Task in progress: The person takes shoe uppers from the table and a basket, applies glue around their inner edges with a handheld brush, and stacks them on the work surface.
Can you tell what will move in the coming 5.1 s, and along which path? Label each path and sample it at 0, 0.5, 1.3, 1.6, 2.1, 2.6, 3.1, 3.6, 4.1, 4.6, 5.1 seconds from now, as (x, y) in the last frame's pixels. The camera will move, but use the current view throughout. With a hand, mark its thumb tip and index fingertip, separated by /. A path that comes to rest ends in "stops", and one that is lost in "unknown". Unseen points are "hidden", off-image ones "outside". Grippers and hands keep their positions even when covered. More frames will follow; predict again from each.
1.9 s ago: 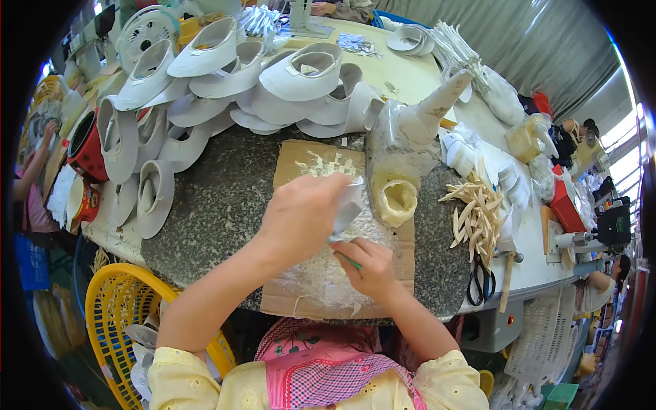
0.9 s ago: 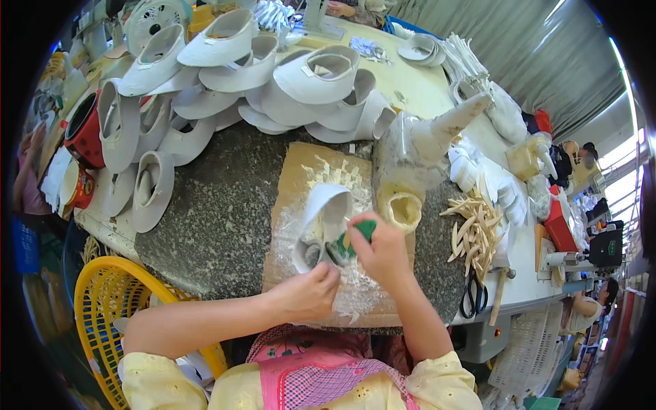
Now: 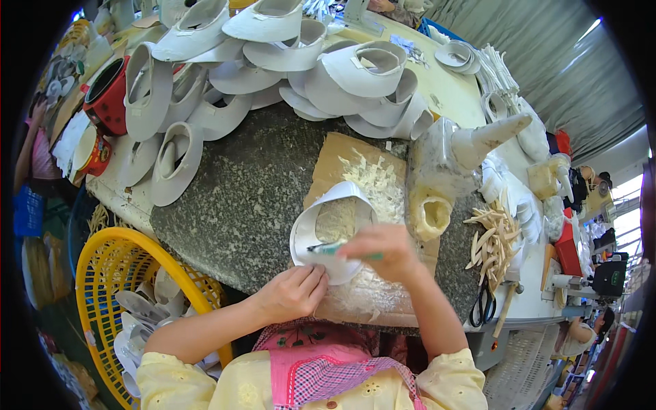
green glue brush: (343, 251) (325, 246) (401, 273) (396, 299) (400, 292) (398, 292) (401, 285) (404, 273) (402, 276) (399, 276) (420, 267)
white shoe upper: (332, 232) (331, 228) (334, 233) (343, 185) outside (346, 36) stops
left hand: (312, 292)/(319, 275) (313, 292)/(319, 275) (313, 287)/(315, 278) (306, 180)/(307, 176) outside (277, 82)/(285, 86) (354, 237)/(366, 204) (315, 263)/(336, 210) (324, 248)/(337, 233) (339, 242)/(341, 225) (147, 190)/(147, 169)
right hand: (345, 246)/(338, 241) (352, 255)/(337, 256) (392, 278)/(389, 275) (408, 297)/(404, 292) (414, 287)/(407, 280) (413, 286)/(404, 278) (423, 275)/(414, 269) (420, 266)/(416, 259) (416, 271)/(413, 263) (414, 269)/(410, 265) (442, 266)/(437, 254)

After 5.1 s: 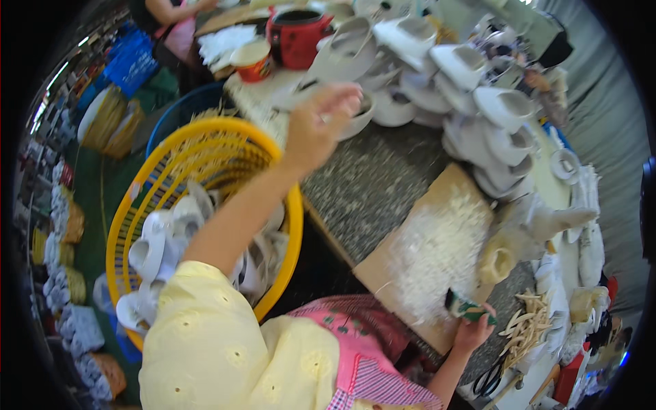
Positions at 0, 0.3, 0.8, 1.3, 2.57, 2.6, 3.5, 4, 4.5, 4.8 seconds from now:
green glue brush: (468, 311) (483, 314) (476, 321) (483, 310) (512, 294) (513, 303) (447, 270) (525, 284) (491, 260) (489, 257)
white shoe upper: hidden hidden (230, 188) (394, 224) (422, 242) (421, 242) (416, 241) (432, 179) (451, 228) (445, 219)
left hand: (348, 112)/(352, 100) (213, 216)/(209, 206) (223, 179)/(219, 186) (380, 159)/(381, 151) (388, 263)/(403, 252) (388, 262)/(403, 251) (387, 266)/(393, 255) (419, 218)/(418, 209) (449, 201)/(446, 226) (433, 179)/(442, 213)
right hand: (486, 317)/(486, 307) (500, 322)/(498, 309) (496, 327)/(496, 318) (499, 318)/(502, 309) (508, 300)/(514, 292) (508, 306)/(514, 298) (450, 268)/(450, 265) (521, 288)/(523, 287) (491, 275)/(495, 270) (477, 272)/(482, 267)

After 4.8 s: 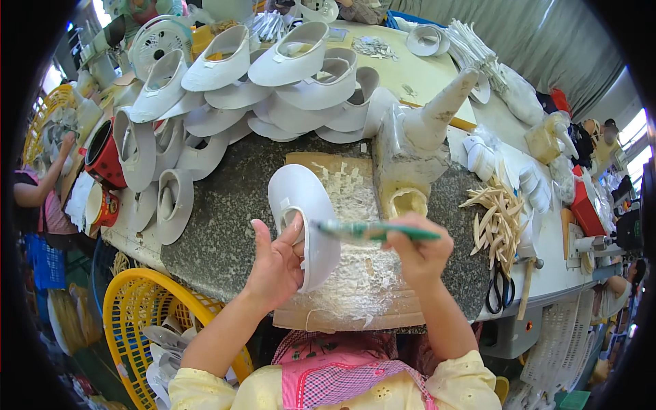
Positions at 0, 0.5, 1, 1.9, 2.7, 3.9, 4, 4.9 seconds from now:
green glue brush: (373, 232) (430, 209) (440, 252) (367, 276) (377, 273) (433, 216) (428, 213) (357, 233)
white shoe upper: (304, 225) (309, 218) (305, 223) (324, 244) (327, 242) (277, 219) (284, 208) (323, 204)
left hand: (251, 213)/(307, 214) (329, 247)/(316, 230) (337, 250)/(334, 219) (325, 215)/(346, 211) (279, 244)/(281, 238) (234, 226)/(242, 218) (233, 225)/(243, 217) (304, 187)/(309, 183)
right hand: (371, 256)/(372, 249) (441, 212)/(441, 208) (455, 246)/(452, 244) (381, 283)/(380, 273) (381, 283)/(375, 275) (436, 222)/(434, 218) (438, 213)/(438, 208) (360, 239)/(359, 237)

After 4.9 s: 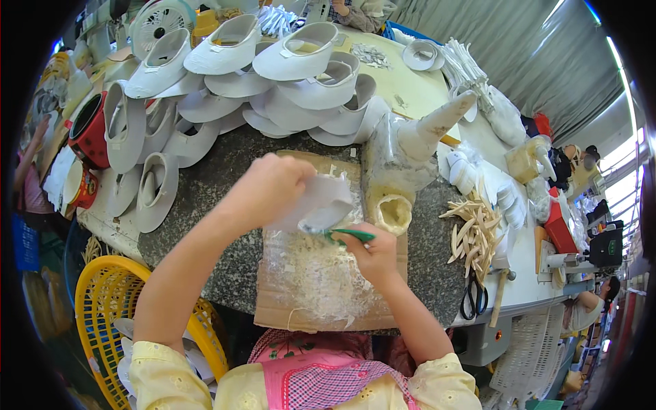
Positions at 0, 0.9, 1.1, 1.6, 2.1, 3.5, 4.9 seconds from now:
green glue brush: (343, 235) (351, 210) (354, 237) (315, 231) (317, 269) (362, 287) (391, 267)
white shoe upper: (316, 203) (328, 228) (319, 231) (301, 241) (303, 243) outside (276, 40)
left hand: (299, 184)/(303, 181) (337, 289)/(335, 274) (327, 292)/(326, 279) (298, 300)/(308, 281) (303, 304)/(307, 295) outside (305, 208)/(298, 174)
right hand: (346, 240)/(345, 238) (356, 208)/(356, 202) (355, 218)/(355, 215) (325, 232)/(321, 227) (313, 266)/(304, 264) (377, 279)/(371, 273) (412, 263)/(404, 257)

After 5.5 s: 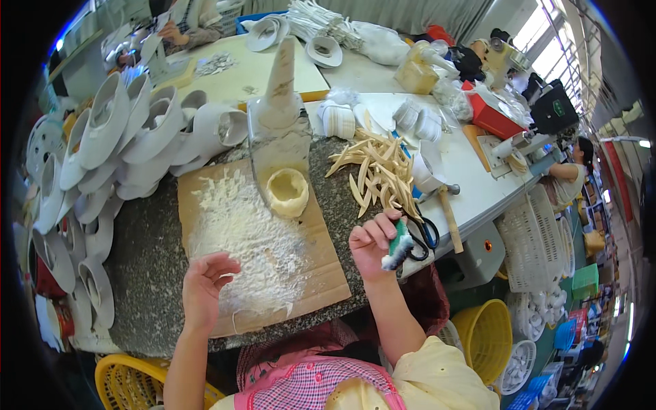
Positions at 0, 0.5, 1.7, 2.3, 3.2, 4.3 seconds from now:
green glue brush: (398, 244) (359, 263) (325, 282) (324, 287) (342, 257) outside
left hand: (193, 258)/(224, 255) (280, 289)/(283, 266) (213, 300)/(211, 279) (264, 318)/(271, 300) outside outside
right hand: (405, 218)/(396, 214) (368, 232)/(358, 231) (310, 270)/(305, 270) (329, 263)/(318, 262) (354, 242)/(338, 238) outside

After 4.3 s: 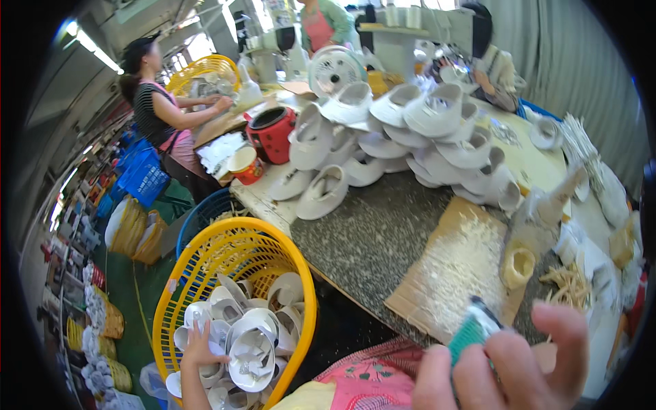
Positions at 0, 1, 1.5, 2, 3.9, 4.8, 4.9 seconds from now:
green glue brush: (474, 333) (480, 318) (479, 329) (497, 304) (392, 303) (365, 296) (373, 291)
white shoe upper: hidden hidden hidden hidden (259, 203) (271, 221) (271, 222)
white shoe upper: hidden hidden hidden hidden (329, 243) (331, 268) (343, 261)
left hand: (231, 361)/(206, 321) (262, 298)/(246, 258) (269, 256)/(263, 244) (189, 280)/(183, 278) (239, 192)/(228, 191) (283, 228)/(271, 227) (286, 219)/(272, 220)
right hand: (450, 353)/(454, 357) (500, 345)/(503, 345) (484, 327)/(485, 319) (509, 289)/(504, 286) (399, 280)/(392, 287) (369, 272)/(364, 274) (378, 268)/(374, 269)

